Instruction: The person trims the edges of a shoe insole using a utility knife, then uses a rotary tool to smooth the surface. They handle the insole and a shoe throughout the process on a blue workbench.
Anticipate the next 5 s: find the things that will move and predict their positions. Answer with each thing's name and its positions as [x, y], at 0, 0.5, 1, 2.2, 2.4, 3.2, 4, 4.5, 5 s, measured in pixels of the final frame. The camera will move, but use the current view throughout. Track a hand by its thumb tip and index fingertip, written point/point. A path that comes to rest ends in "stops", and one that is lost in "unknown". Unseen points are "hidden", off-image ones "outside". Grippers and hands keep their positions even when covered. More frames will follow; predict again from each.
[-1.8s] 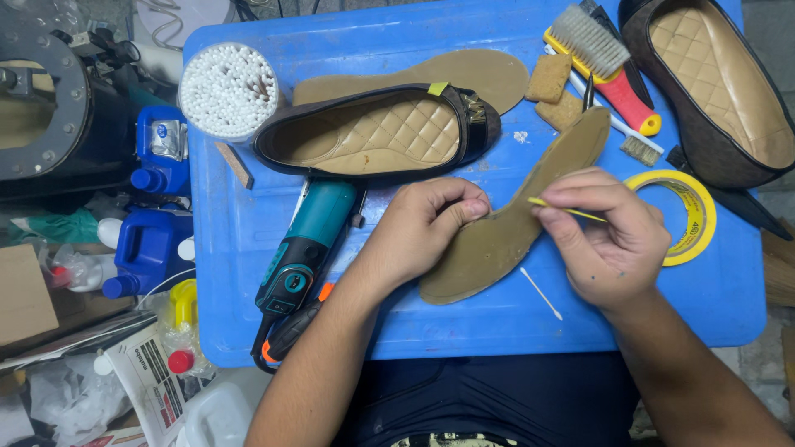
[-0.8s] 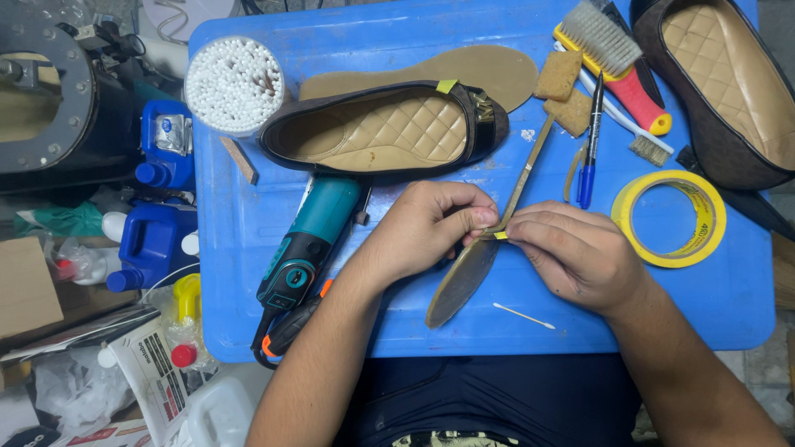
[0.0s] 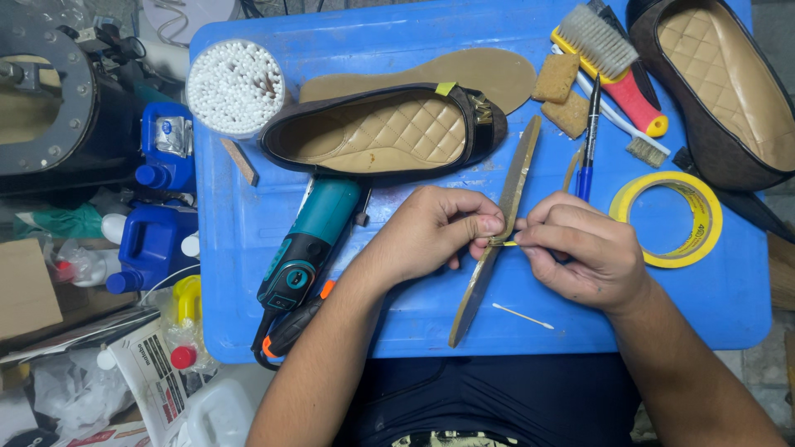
tan insole with pen outline: [499, 232] [500, 232] [501, 231] [491, 254] stops
yellow utility knife blade: [507, 243] [503, 247] [515, 245] [527, 259] [526, 258] [521, 261] stops
left hand: [498, 223]/[504, 233] [502, 227]/[512, 232] [501, 224]/[500, 238] [485, 232]/[480, 233] [486, 231]/[482, 232] [488, 232]/[480, 233] [488, 232]/[480, 231] [493, 233]/[483, 232] [488, 228]/[476, 223]
right hand: [525, 247]/[524, 234] [521, 255]/[511, 238] [526, 245]/[526, 230] [499, 256]/[518, 251] [497, 253]/[515, 251] [496, 257]/[516, 253] stops

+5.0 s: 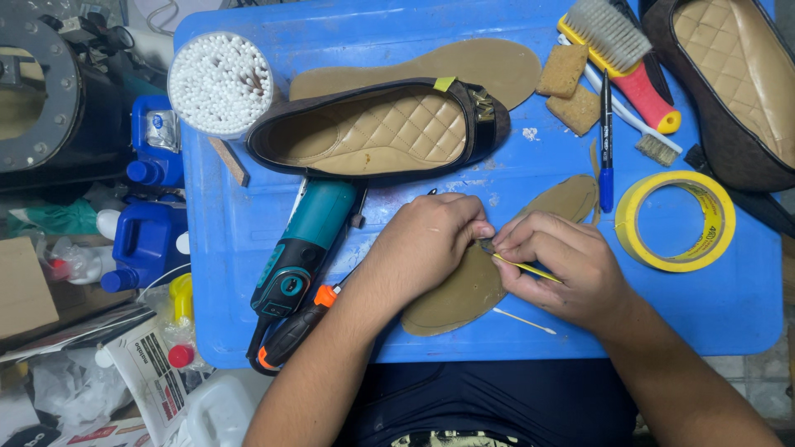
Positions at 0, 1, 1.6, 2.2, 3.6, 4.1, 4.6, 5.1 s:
tan insole with pen outline: [496, 257] [503, 251] [506, 245] [549, 231] [525, 217] [513, 230] [531, 254] [526, 252]
yellow utility knife blade: [522, 266] [511, 258] [539, 264] [591, 211] [593, 177] [562, 178] [567, 228] [560, 250]
left hand: [491, 229]/[478, 224] [489, 227]/[468, 222] [490, 222]/[469, 217] [510, 247]/[512, 231] [524, 277]/[500, 221] [546, 286]/[528, 274] [501, 285]/[496, 260] [481, 304]/[504, 263]
right hand: [501, 263]/[515, 256] [493, 258]/[507, 252] [512, 262]/[525, 256] [611, 221]/[591, 232] [537, 198]/[578, 223] [507, 212]/[570, 207] [566, 241]/[558, 241] [561, 257]/[553, 242]

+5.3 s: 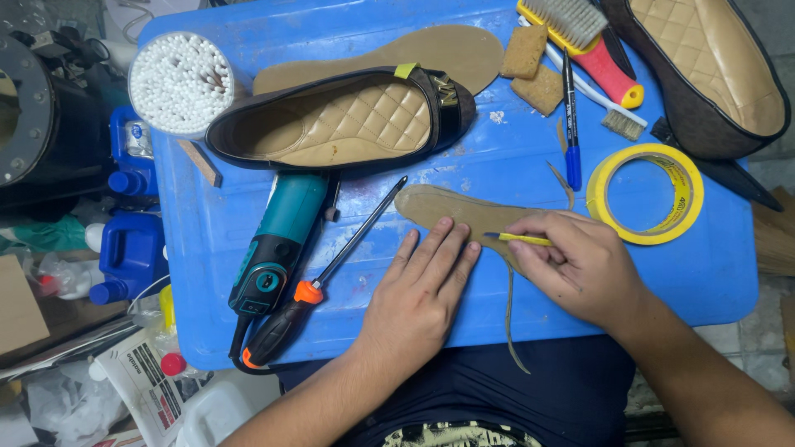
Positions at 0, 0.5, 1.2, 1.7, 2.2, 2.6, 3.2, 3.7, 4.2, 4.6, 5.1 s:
tan insole with pen outline: [494, 227] [495, 226] [491, 224] [488, 219] [487, 220] [486, 224] [482, 179] [481, 184] [474, 242] [464, 243] [473, 226]
yellow utility knife blade: [518, 238] [509, 247] [494, 244] [482, 245] [495, 243] [524, 236] [506, 175] [501, 193] [489, 231] [493, 226] [503, 237]
left hand: [456, 288]/[472, 243] [453, 291]/[471, 243] [438, 234]/[458, 177] [440, 239]/[451, 182] [458, 247]/[458, 184] [454, 251]/[464, 188] [495, 243]/[459, 200] [457, 215]/[461, 211] [453, 242]/[462, 239] [458, 237]/[454, 232] [467, 225]/[467, 217]
right hand: [515, 248]/[516, 229] [504, 256]/[513, 243] [498, 255]/[499, 243] [486, 258]/[488, 246] [496, 252]/[497, 240] [504, 237]/[512, 229] [521, 177]/[509, 177] [506, 194]/[501, 195] [498, 237]/[499, 218] [499, 233]/[496, 219] [510, 246]/[510, 226]

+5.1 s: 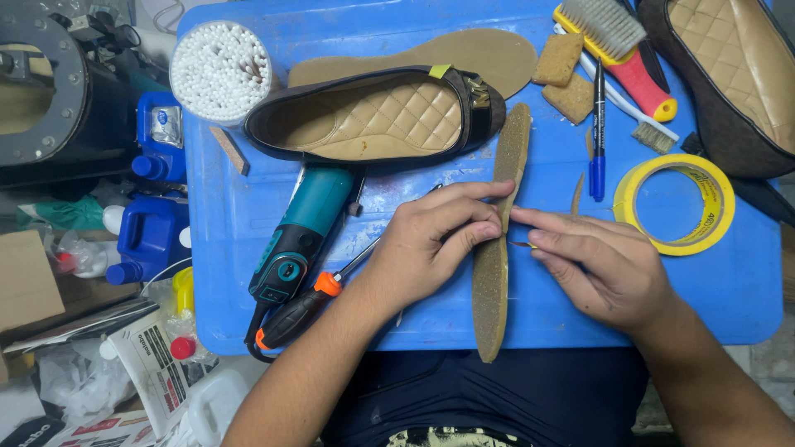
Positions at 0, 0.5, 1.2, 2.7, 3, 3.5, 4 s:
tan insole with pen outline: [499, 233] [503, 232] [500, 234] [504, 233] [506, 235] [502, 226] [519, 213]
yellow utility knife blade: [529, 246] [518, 245] [516, 245] [520, 241] [521, 240] [576, 242] [581, 257]
left hand: [494, 231]/[494, 224] [498, 228]/[497, 219] [503, 227]/[505, 218] [501, 221]/[506, 213] [502, 225]/[506, 217] [494, 219]/[494, 216] [515, 249]/[519, 246]
right hand: [536, 255]/[537, 235] [535, 255]/[530, 233] [527, 253]/[526, 233] [541, 253]/[536, 235] [545, 257]/[533, 234] [563, 252]/[565, 231] [558, 292]/[548, 230]

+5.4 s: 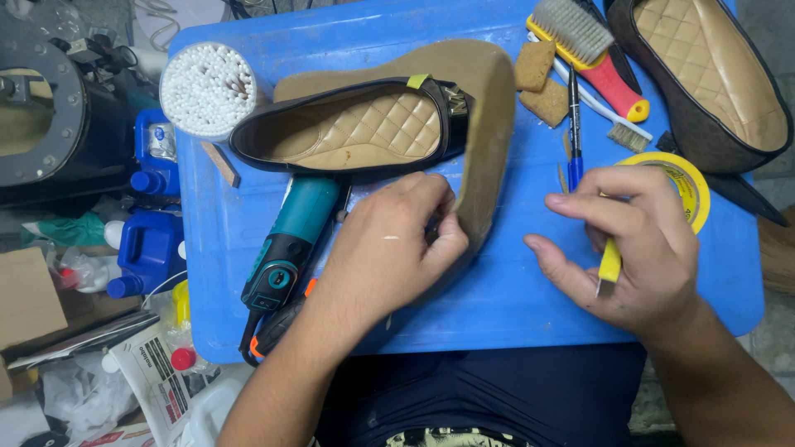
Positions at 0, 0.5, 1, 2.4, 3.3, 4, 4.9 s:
tan insole with pen outline: [478, 199] [476, 239] [477, 222] [473, 251] [470, 250] [472, 248] [479, 247]
yellow utility knife blade: [610, 263] [543, 245] [537, 209] [489, 238] [477, 229] [483, 229] [495, 228]
left hand: [454, 225]/[437, 216] [469, 225]/[457, 220] [464, 201]/[448, 205] [462, 280]/[444, 217] [462, 272]/[439, 218] stops
right hand: [531, 237]/[557, 193] [488, 239]/[488, 216] [514, 232]/[527, 192] [486, 247]/[488, 237] [493, 251]/[489, 237] [510, 251]/[502, 239] [538, 243]/[509, 225]

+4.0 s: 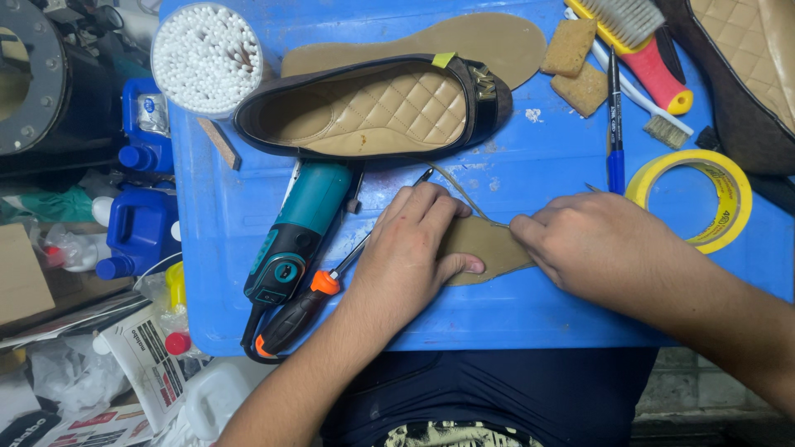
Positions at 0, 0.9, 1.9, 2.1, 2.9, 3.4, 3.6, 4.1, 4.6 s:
tan insole with pen outline: [497, 248] [504, 247] [515, 246] stops
yellow utility knife blade: [507, 226] [519, 225] hidden hidden [547, 216] [536, 224] [535, 224] hidden hidden
left hand: [485, 273]/[461, 214] [481, 273]/[462, 211] [480, 289]/[479, 208] stops
right hand: [536, 252]/[527, 238] [567, 244]/[536, 223] [571, 242]/[542, 221] [573, 244]/[544, 223] [569, 231]/[555, 213] [562, 243]/[549, 226] [568, 246]/[548, 226] [578, 249]/[555, 231] [585, 248]/[562, 230]

